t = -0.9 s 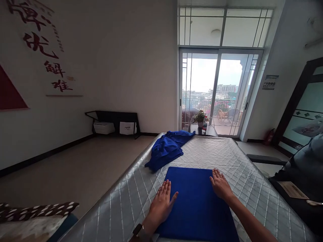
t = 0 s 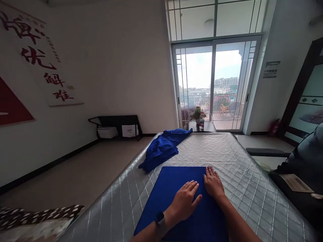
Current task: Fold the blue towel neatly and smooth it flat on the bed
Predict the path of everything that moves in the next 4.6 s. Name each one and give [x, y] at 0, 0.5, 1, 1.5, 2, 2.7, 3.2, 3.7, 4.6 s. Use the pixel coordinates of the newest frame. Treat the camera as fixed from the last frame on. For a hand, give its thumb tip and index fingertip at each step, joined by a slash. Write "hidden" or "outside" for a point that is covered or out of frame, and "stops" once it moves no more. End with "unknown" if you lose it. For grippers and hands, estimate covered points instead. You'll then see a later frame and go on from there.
left hand: [201, 196]/[201, 183] [192, 176]/[188, 167] [171, 173]/[167, 166] [171, 174]/[165, 167] [203, 188]/[200, 177] [169, 185]/[165, 174] [169, 185]/[165, 175] [186, 191]/[183, 179] [166, 196]/[164, 183]
right hand: [205, 176]/[207, 168] [205, 176]/[207, 168] [205, 176]/[207, 168] [204, 183]/[207, 173] [205, 186]/[207, 175] [205, 185]/[207, 175] [204, 191]/[207, 181] [206, 196]/[209, 184] [207, 196]/[209, 184]

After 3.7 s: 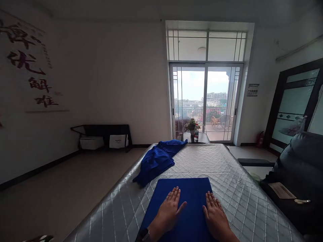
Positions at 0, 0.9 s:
left hand: [184, 204]/[181, 191] [164, 210]/[161, 197]

